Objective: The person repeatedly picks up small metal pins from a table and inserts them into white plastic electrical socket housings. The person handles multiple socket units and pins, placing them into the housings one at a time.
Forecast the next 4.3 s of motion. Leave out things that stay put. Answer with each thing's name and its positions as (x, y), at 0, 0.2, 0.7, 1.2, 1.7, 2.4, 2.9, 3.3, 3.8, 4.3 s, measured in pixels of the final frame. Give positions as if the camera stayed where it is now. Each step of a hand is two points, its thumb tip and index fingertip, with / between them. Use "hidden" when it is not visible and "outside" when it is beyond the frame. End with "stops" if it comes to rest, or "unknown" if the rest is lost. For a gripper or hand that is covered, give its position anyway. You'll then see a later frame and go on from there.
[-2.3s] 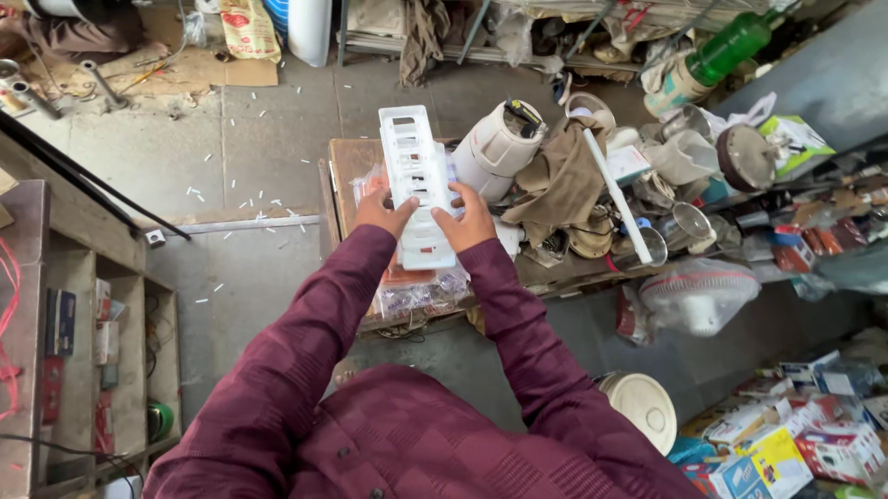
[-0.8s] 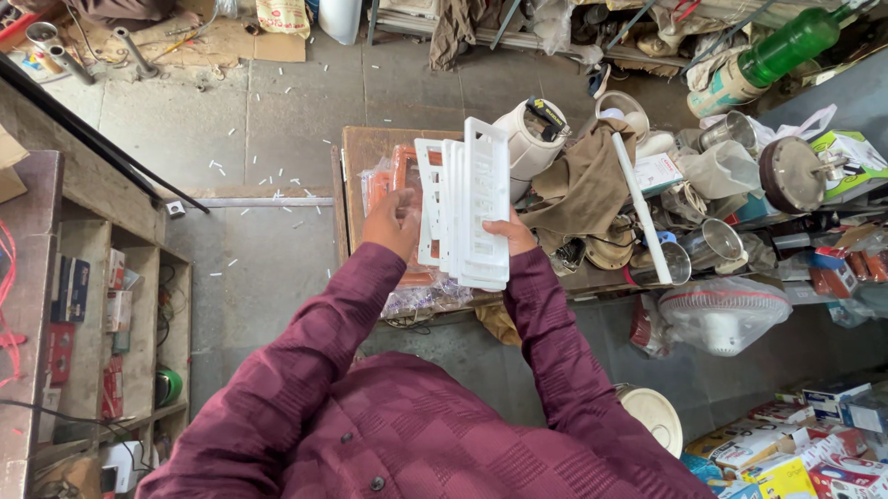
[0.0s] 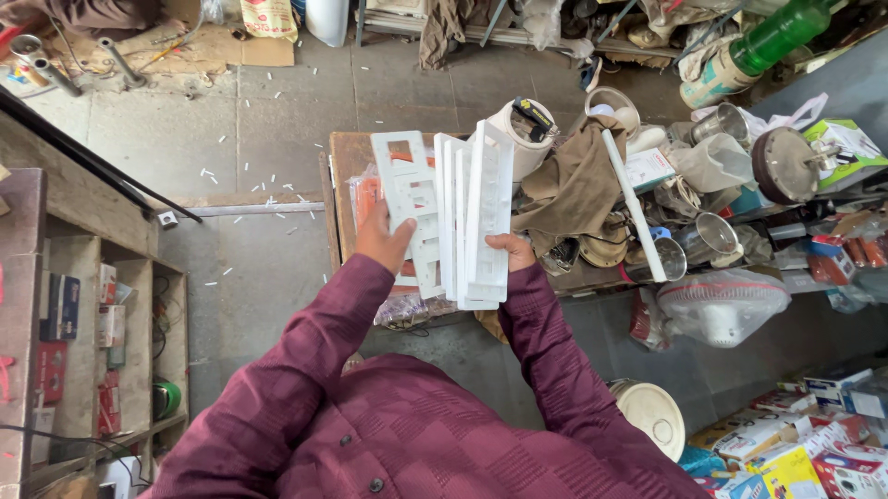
stack of white plastic switch plates: (475, 215) (483, 195) (440, 190) (368, 235) (368, 235) hidden hidden hidden hidden hidden
white switch plate with four cutouts: (405, 201) (331, 200) (165, 354) (72, 465) outside outside outside outside outside outside
small bunch of white switch plates: (420, 233) (371, 233) (227, 361) (120, 445) outside outside outside stops
left hand: (413, 219)/(405, 201) (347, 228)/(337, 206) (199, 375)/(193, 342) (150, 457)/(104, 436) outside outside outside outside outside outside
right hand: (489, 239)/(469, 212) (491, 226)/(475, 196) (462, 201)/(467, 183) (305, 335)/(280, 306) (164, 480)/(152, 481) (16, 418)/outside outside (137, 455)/(88, 479) outside outside

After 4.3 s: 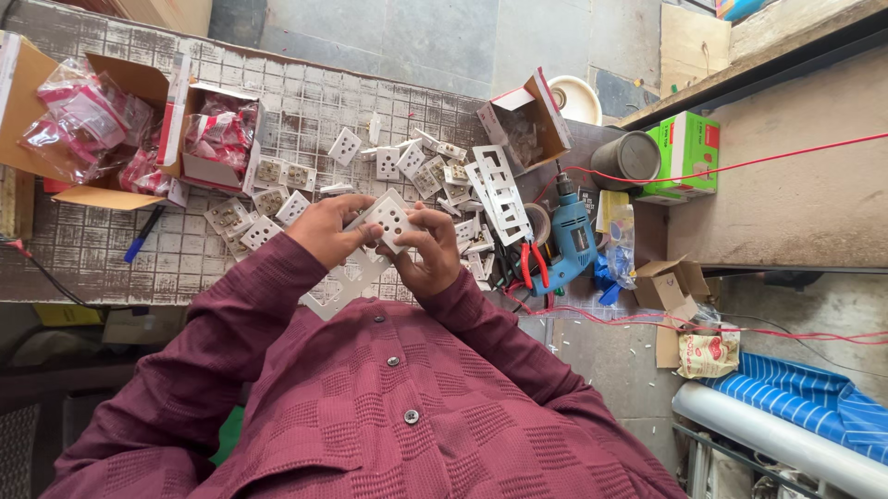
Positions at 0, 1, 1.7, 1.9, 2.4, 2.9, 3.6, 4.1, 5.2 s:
white switch plate with four cutouts: (357, 256) (332, 248) (334, 260) (337, 262) (344, 266) (332, 258) (338, 270) (345, 264) (361, 242)
white five-pin socket module: (390, 222) (357, 211) (358, 221) (361, 224) (370, 230) (352, 219) (360, 231) (370, 234) (381, 219)
left hand: (380, 230)/(373, 201) (340, 206)/(341, 204) (339, 224)/(338, 215) (344, 225)/(343, 216) (357, 231)/(351, 218) (332, 219)/(333, 211) (338, 232)/(339, 219) (356, 230)/(353, 214) (384, 260)/(363, 194)
right hand: (380, 250)/(399, 239) (416, 216)/(413, 210) (383, 219)/(378, 213) (380, 213)/(382, 207) (389, 248)/(393, 244) (380, 229)/(378, 223) (396, 210)/(394, 210) (384, 223)/(377, 219) (404, 211)/(405, 205)

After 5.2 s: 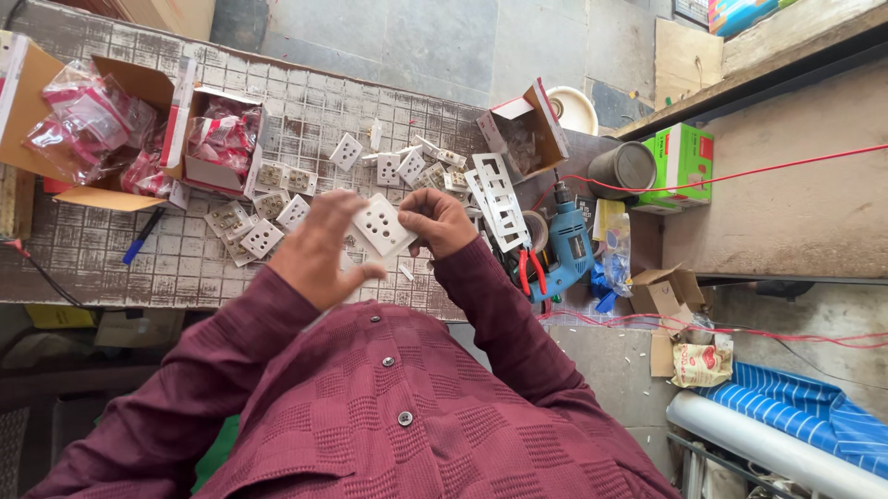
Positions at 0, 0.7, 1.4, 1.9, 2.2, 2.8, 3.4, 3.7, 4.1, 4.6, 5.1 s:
white switch plate with four cutouts: (359, 247) (312, 249) (328, 255) (344, 247) (336, 247) (339, 243) (317, 242) (323, 249) (324, 263) (335, 258) (332, 261)
white five-pin socket module: (380, 225) (340, 206) (354, 205) (370, 198) (364, 195) (371, 193) (351, 193) (361, 203) (374, 227) (382, 228) (384, 234)
left hand: (382, 266)/(363, 200) (291, 225)/(331, 194) (298, 228)/(348, 198) (316, 224)/(358, 186) (304, 214)/(363, 197) (309, 208)/(369, 195) (285, 209)/(348, 192) (298, 215)/(353, 191) (320, 226)/(368, 209) (334, 217)/(375, 211) (337, 218)/(378, 217)
right hand: (403, 216)/(404, 211) (398, 217)/(395, 213) (413, 206)/(407, 207) (394, 202)/(395, 201) (394, 220)/(395, 207) (394, 227)/(400, 211) (371, 211)/(377, 204) (361, 212)/(367, 205) (408, 206)/(417, 194) (386, 211)/(395, 197) (384, 218)/(397, 200)

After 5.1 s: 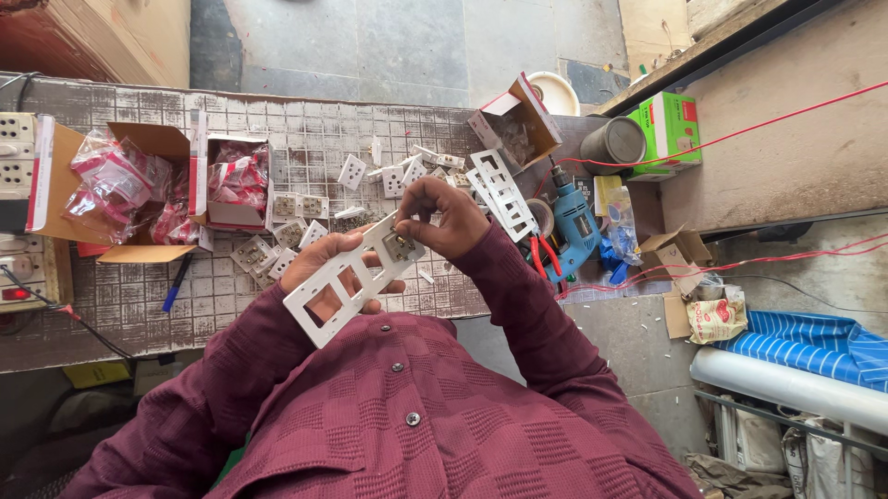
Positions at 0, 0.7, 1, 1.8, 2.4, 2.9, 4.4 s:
white switch plate with four cutouts: (354, 279) (342, 297) (340, 292) (337, 288) (319, 265) (316, 263) (348, 265)
white five-pin socket module: (398, 245) (394, 269) (394, 265) (393, 261) (321, 215) (322, 216) (367, 218)
narrow white switch module: hidden hidden hidden hidden (399, 197) (370, 205) (357, 250)
left hand: (352, 237)/(389, 230) (338, 253)/(387, 262) (338, 250)/(389, 255) (336, 247)/(387, 249) (328, 258)/(309, 209) (305, 240)/(299, 207) (347, 253)/(350, 219)
right hand: (397, 230)/(406, 211) (401, 265)/(397, 253) (406, 264)/(406, 245) (402, 258)/(404, 244) (390, 191)/(388, 187) (363, 214)/(372, 202) (431, 217)/(424, 209)

